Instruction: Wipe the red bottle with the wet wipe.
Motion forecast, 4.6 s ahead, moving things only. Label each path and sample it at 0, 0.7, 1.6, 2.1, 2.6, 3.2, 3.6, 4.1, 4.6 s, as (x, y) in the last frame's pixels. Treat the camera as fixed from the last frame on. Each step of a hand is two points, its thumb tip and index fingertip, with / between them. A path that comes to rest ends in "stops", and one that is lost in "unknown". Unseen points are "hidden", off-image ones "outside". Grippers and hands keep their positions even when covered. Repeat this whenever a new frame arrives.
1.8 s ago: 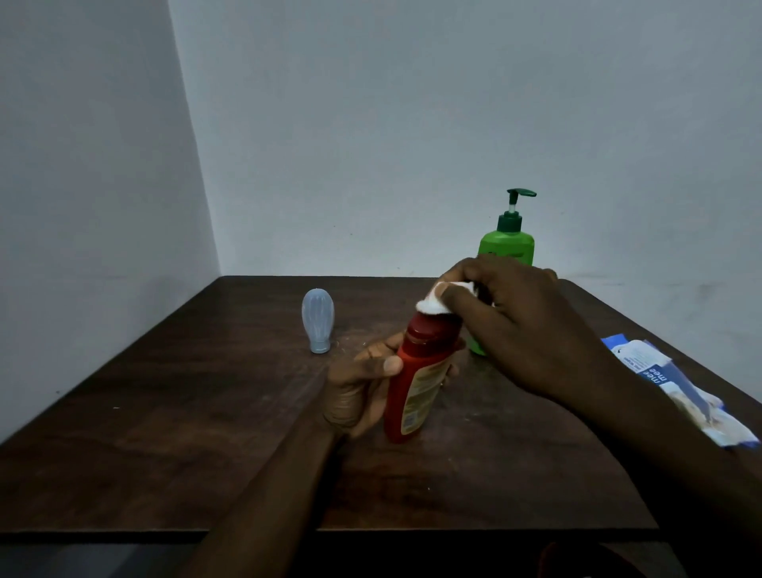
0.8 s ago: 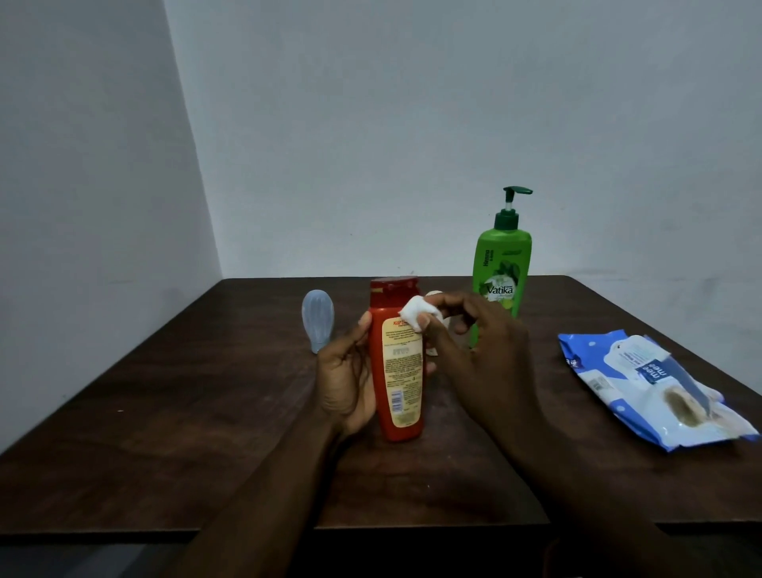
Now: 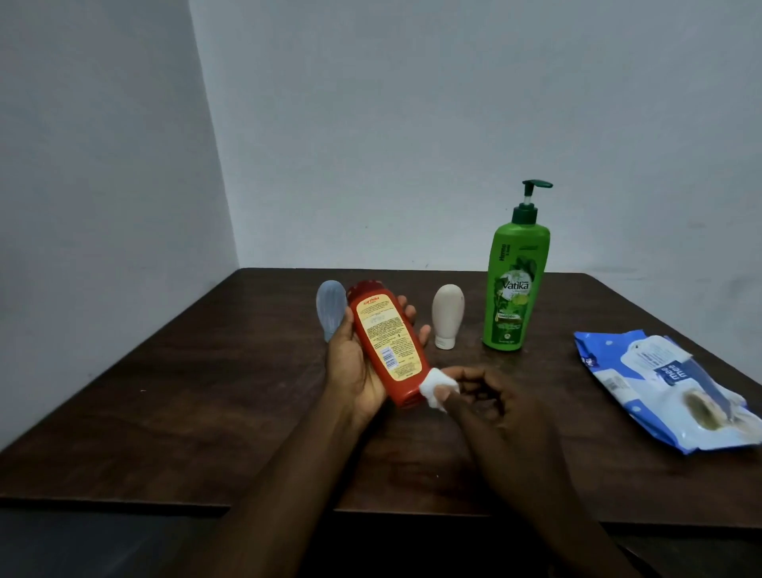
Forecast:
red shampoo bottle: (388, 343) (399, 337) (401, 336) (403, 336) (408, 332) (423, 342) (423, 344) (412, 343) (422, 345)
white wet wipe: (437, 386) (405, 396) (436, 367) (421, 401) (430, 378) (441, 333) (435, 270) (457, 414) (415, 293)
left hand: (356, 303)/(398, 302) (366, 311)/(411, 312) (368, 309)/(411, 314) (363, 310)/(412, 311) (373, 306)/(418, 306) (388, 288)/(442, 299) (390, 295)/(433, 300) (376, 293)/(431, 292) (398, 296)/(435, 294)
right hand: (439, 391)/(439, 381) (427, 405)/(420, 374) (445, 376)/(456, 359) (428, 401)/(444, 405) (440, 391)/(446, 365) (447, 333)/(447, 318) (443, 269)/(443, 257) (456, 417)/(452, 411) (422, 291)/(421, 277)

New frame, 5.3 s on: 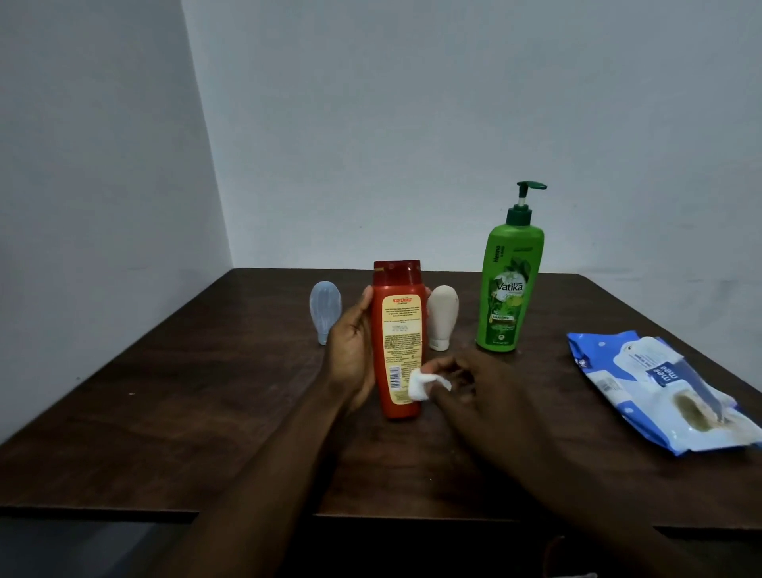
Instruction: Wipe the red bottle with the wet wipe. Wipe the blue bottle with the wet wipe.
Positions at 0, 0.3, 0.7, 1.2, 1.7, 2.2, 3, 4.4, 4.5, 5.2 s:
red shampoo bottle: (399, 340) (392, 323) (391, 312) (396, 297) (389, 289) stops
white wet wipe: (425, 383) (411, 359) (407, 339) (411, 317) (407, 310) (403, 308) (401, 309) (395, 304) (395, 304) (421, 311)
small pale blue bottle: (325, 311) (325, 311) (325, 311) (325, 311) (325, 311) (325, 311) (325, 311) (329, 304) (330, 305) (387, 352)
left hand: (371, 294)/(411, 292) (366, 284)/(399, 287) (366, 278)/(389, 277) (372, 285)/(377, 259) (365, 293)/(365, 265) (362, 292)/(362, 264) (363, 293)/(366, 259) (342, 330)/(319, 300) (341, 329)/(319, 304) (400, 372)/(381, 344)
right hand: (430, 383)/(425, 370) (409, 363)/(418, 345) (405, 340)/(409, 322) (409, 316)/(411, 305) (407, 310)/(403, 297) (407, 308)/(405, 295) (403, 309)/(400, 298) (396, 309)/(398, 292) (396, 308)/(398, 292) (424, 314)/(424, 290)

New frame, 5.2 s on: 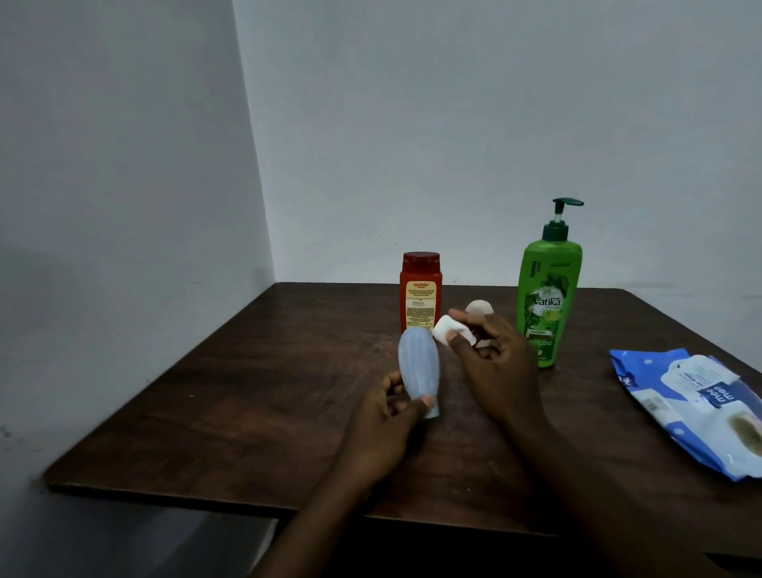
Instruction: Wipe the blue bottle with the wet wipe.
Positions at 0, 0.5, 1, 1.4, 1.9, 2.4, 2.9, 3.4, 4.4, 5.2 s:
white wet wipe: (451, 330) (442, 341) (426, 372) (428, 375) (417, 339) (420, 398) (414, 328) (410, 390) (415, 382) (403, 340)
small pale blue bottle: (419, 369) (433, 374) (416, 370) (420, 369) (413, 371) (422, 364) (420, 371) (410, 349) (401, 355) (395, 363)
left hand: (431, 390)/(413, 362) (448, 412)/(424, 371) (433, 405)/(413, 372) (435, 407)/(416, 373) (429, 405)/(408, 370) (433, 409)/(411, 368) (435, 406)/(413, 369) (415, 389)/(388, 360) (406, 389)/(389, 360) (394, 389)/(394, 347)
right hand: (455, 334)/(455, 310) (452, 339)/(440, 324) (435, 389)/(421, 372) (435, 379)/(423, 364) (425, 337)/(413, 327) (435, 404)/(411, 391) (420, 328)/(411, 318) (401, 389)/(397, 383) (417, 386)/(418, 369) (405, 342)/(404, 329)

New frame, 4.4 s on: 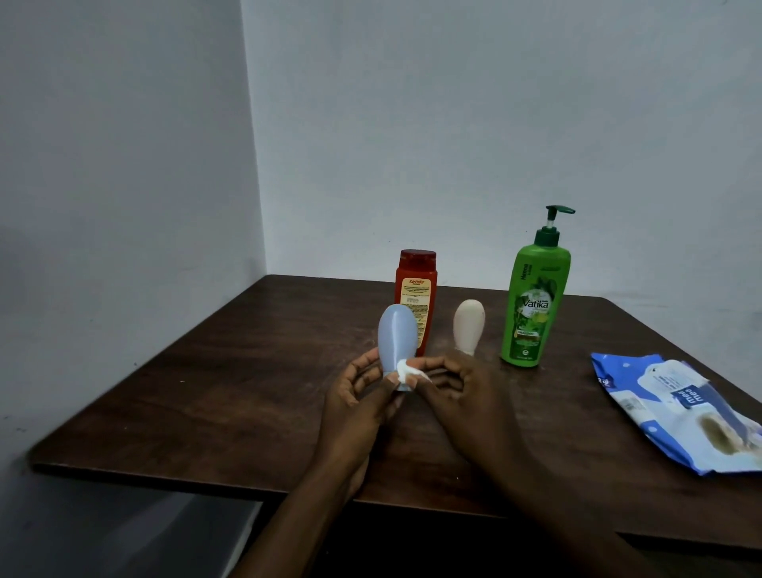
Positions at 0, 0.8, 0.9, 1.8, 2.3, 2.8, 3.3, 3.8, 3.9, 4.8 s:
white wet wipe: (410, 372) (401, 331) (400, 351) (404, 313) (401, 386) (404, 312) (395, 385) (413, 314) (409, 311) (420, 307)
small pale blue bottle: (398, 344) (393, 352) (389, 355) (390, 360) (386, 358) (386, 361) (382, 357) (401, 362) (400, 361) (397, 354)
left hand: (401, 377)/(385, 350) (389, 378)/(391, 338) (385, 379)/(388, 344) (380, 362)/(393, 350) (372, 367)/(382, 358) (375, 364)/(388, 351) (370, 368)/(373, 361) (402, 370)/(398, 345) (403, 369)/(397, 343) (395, 357)/(389, 335)
right hand: (412, 375)/(413, 360) (402, 332)/(402, 320) (403, 353)/(400, 340) (408, 314)/(403, 304) (399, 389)/(396, 375) (409, 314)/(402, 307) (397, 384)/(392, 373) (416, 311)/(414, 308) (412, 305)/(407, 304) (419, 298)/(417, 309)

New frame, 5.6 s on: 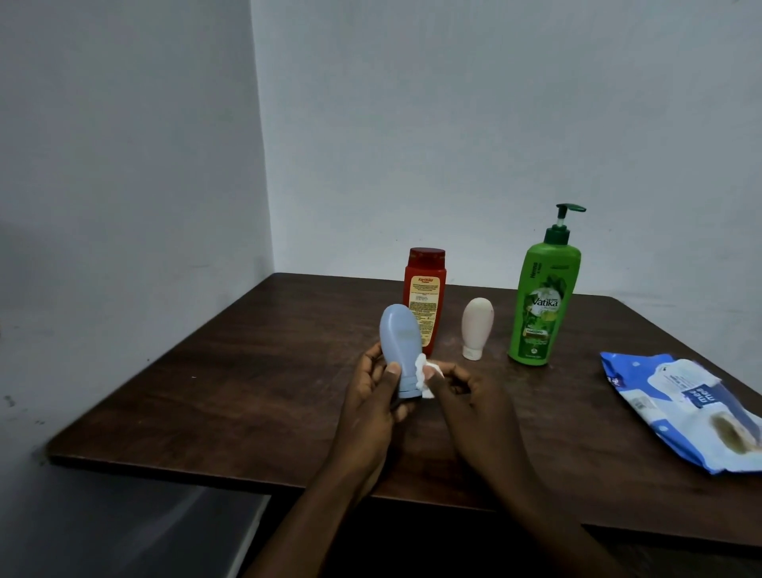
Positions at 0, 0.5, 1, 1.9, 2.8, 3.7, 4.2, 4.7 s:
white wet wipe: (426, 372) (411, 308) (422, 380) (457, 310) (439, 355) (421, 336) (411, 325) (414, 386)
small pale blue bottle: (401, 348) (417, 359) (412, 345) (431, 356) (414, 337) (395, 356) (396, 365) (392, 363)
left hand: (401, 363)/(397, 339) (429, 376)/(404, 339) (428, 389)/(399, 342) (425, 385)/(411, 356) (400, 358)/(396, 337) (365, 350)/(404, 361) (382, 351)/(407, 350) (378, 354)/(409, 359)
right hand: (426, 367)/(421, 359) (412, 304)/(408, 303) (418, 383)/(409, 369) (463, 307)/(452, 298) (440, 354)/(433, 344) unknown

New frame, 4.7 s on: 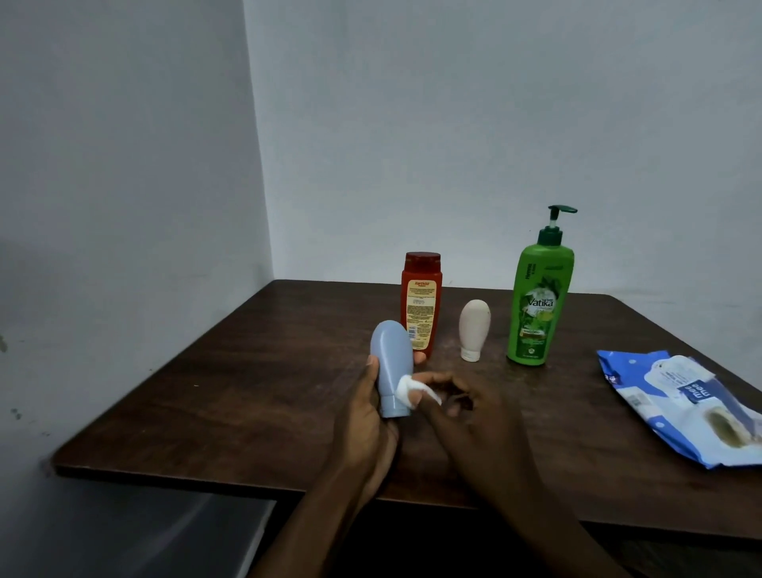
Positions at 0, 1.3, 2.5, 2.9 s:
white wet wipe: (414, 390) (463, 401) (457, 415) (484, 404)
small pale blue bottle: (393, 367) (425, 366) (433, 368) (437, 377)
left hand: (379, 358)/(409, 363) (414, 365)/(435, 354) (429, 362)/(464, 373) (436, 373)/(458, 369)
right hand: (415, 393)/(414, 378) (462, 402)/(457, 386) (458, 412)/(449, 396) (480, 404)/(475, 392)

